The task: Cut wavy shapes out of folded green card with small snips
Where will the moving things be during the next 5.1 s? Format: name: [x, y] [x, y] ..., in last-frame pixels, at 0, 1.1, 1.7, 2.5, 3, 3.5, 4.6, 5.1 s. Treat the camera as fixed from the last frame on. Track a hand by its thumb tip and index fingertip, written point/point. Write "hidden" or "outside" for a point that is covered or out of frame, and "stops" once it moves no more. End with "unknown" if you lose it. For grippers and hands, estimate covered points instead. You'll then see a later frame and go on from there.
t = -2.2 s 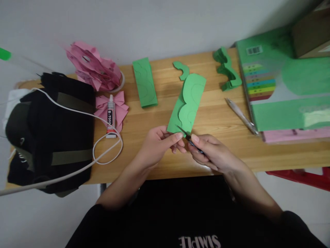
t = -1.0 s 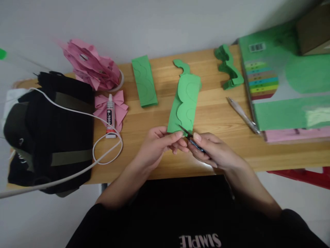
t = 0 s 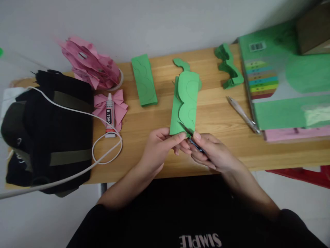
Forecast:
folded green card with scalloped edge: [187, 101] [186, 102] [184, 104] [186, 105] [184, 103] [181, 105] [178, 104] [178, 105]
left hand: [190, 134]/[186, 142] [189, 134]/[185, 141] [187, 132]/[182, 143] [187, 135]/[183, 147] [188, 132]/[185, 144] [187, 132]/[186, 145] [186, 132]/[183, 148] [186, 132]/[184, 147]
right hand: [193, 131]/[196, 153] [190, 132]/[190, 151] [194, 132]/[196, 153] [196, 133]/[199, 154] [194, 132]/[197, 155] [194, 132]/[196, 155] [193, 131]/[189, 153] [192, 132]/[192, 154]

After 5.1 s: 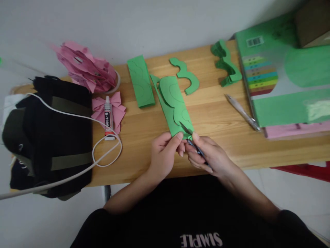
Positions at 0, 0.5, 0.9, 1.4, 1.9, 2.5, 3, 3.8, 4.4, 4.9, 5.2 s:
folded green card with scalloped edge: [175, 105] [175, 105] [174, 106] [173, 108] [173, 107] [175, 107] [181, 105] [180, 100] stops
left hand: [183, 132]/[182, 148] [184, 132]/[184, 145] [181, 132]/[181, 147] [181, 132]/[178, 141] [180, 129]/[175, 132] [181, 128]/[171, 120] [181, 126]/[172, 118] [183, 125]/[176, 118] [182, 126]/[178, 118] [188, 128]/[181, 118] [188, 129]/[182, 119]
right hand: [190, 132]/[191, 154] [189, 132]/[187, 154] [188, 131]/[187, 153] [187, 131]/[190, 152] [188, 130]/[191, 151] [189, 130]/[191, 151] [190, 129]/[191, 151] [191, 130]/[192, 150] [192, 130]/[193, 151] [197, 130]/[192, 152] [197, 131]/[194, 153]

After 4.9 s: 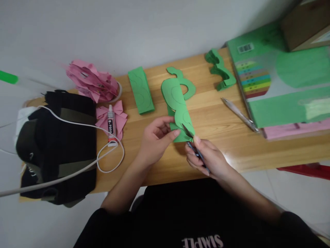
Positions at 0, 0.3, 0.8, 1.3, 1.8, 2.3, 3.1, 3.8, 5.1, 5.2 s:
small black and blue snips: [193, 145] [194, 145] [194, 146] [194, 146] [193, 144] [192, 143] [226, 149] [209, 134] stops
folded green card with scalloped edge: [177, 107] [177, 107] [175, 108] [175, 109] [176, 109] [175, 109] [181, 112] [183, 118] [189, 115] [189, 115]
thin jagged green card strip: hidden hidden hidden hidden hidden hidden hidden [184, 154] [181, 139] [177, 133]
left hand: [185, 132]/[179, 123] [186, 133]/[179, 124] [186, 133]/[180, 125] [185, 132]/[180, 124] [184, 130]/[162, 121] [184, 130]/[162, 128] [184, 131]/[162, 128] [191, 149]/[168, 140] [181, 153]/[180, 148] [178, 149]/[180, 144]
right hand: [194, 134]/[191, 155] [194, 134]/[193, 156] [194, 134]/[195, 156] [191, 134]/[195, 155] [191, 132]/[194, 153] [189, 132]/[195, 153] [225, 145]/[219, 160] [190, 146]/[208, 155] [195, 145]/[218, 156] [194, 144]/[215, 155]

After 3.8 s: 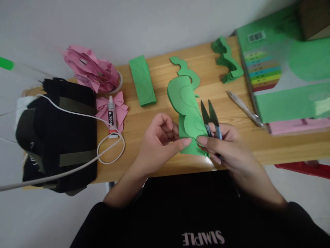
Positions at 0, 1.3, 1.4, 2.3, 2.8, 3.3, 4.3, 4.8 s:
small black and blue snips: [213, 126] [216, 126] [216, 126] [196, 121] [217, 110] [200, 90] [229, 109] [208, 112]
folded green card with scalloped edge: [187, 109] [192, 107] [193, 106] [189, 99] [185, 107] [178, 101] [196, 127] [218, 160]
thin jagged green card strip: [188, 144] [183, 131] [179, 125] [188, 113] stops
left hand: [194, 140]/[171, 131] [182, 146]/[181, 141] [179, 142]/[181, 137] [183, 127]/[180, 126] [171, 124]/[170, 127] [161, 109]/[165, 111] [165, 113]/[166, 119] [183, 130]/[185, 128]
right hand: [193, 138]/[211, 148] [198, 137]/[221, 149] [197, 136]/[218, 148] [181, 126]/[186, 136] [200, 115]/[201, 122] [199, 97]/[201, 101] [213, 120]/[222, 123] [190, 132]/[189, 131]

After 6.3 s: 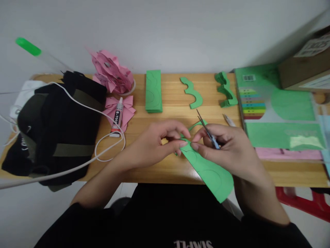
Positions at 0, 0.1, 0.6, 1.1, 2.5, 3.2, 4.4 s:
small black and blue snips: [210, 134] [209, 134] [218, 127] [209, 145] [213, 153] stops
folded green card with scalloped edge: [211, 171] [210, 171] [206, 170] [206, 171] [181, 116] [178, 118] [180, 128]
left hand: [187, 142]/[189, 140] [187, 143]/[189, 140] [182, 142]/[184, 140] [180, 142]/[182, 141] [166, 120]/[168, 122] [164, 121]/[166, 124] [169, 118]/[166, 127]
right hand: [192, 145]/[195, 148] [192, 144]/[195, 148] [203, 133]/[204, 133] [208, 150]/[211, 150] [192, 116]/[189, 116] [187, 118]/[186, 118] [180, 133]/[185, 134]

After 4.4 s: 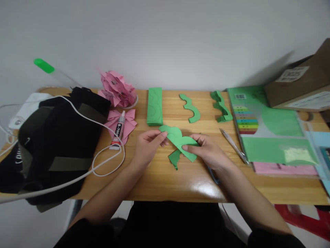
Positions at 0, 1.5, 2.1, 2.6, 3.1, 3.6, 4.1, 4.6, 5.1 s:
small black and blue snips: [212, 173] [212, 173] [212, 173] [212, 173] [210, 162] [209, 164] [206, 163] [205, 161] [204, 160]
folded green card with scalloped edge: [180, 142] [193, 136] [196, 129] [194, 129] [179, 114] [182, 116] [185, 117] [184, 120] [180, 120]
left hand: [170, 132]/[166, 141] [182, 151]/[192, 153] [197, 145]/[192, 157] [191, 145]/[189, 158] [183, 136]/[182, 152] [185, 136]/[187, 151] [188, 138]/[189, 155] [189, 142]/[185, 160] [188, 142]/[186, 161]
right hand: [180, 148]/[185, 148] [196, 136]/[202, 148] [198, 134]/[205, 146] [196, 132]/[201, 145] [213, 170]/[212, 162] [212, 156]/[197, 165] [206, 152]/[196, 165] [207, 151]/[197, 166] [206, 154]/[197, 167]

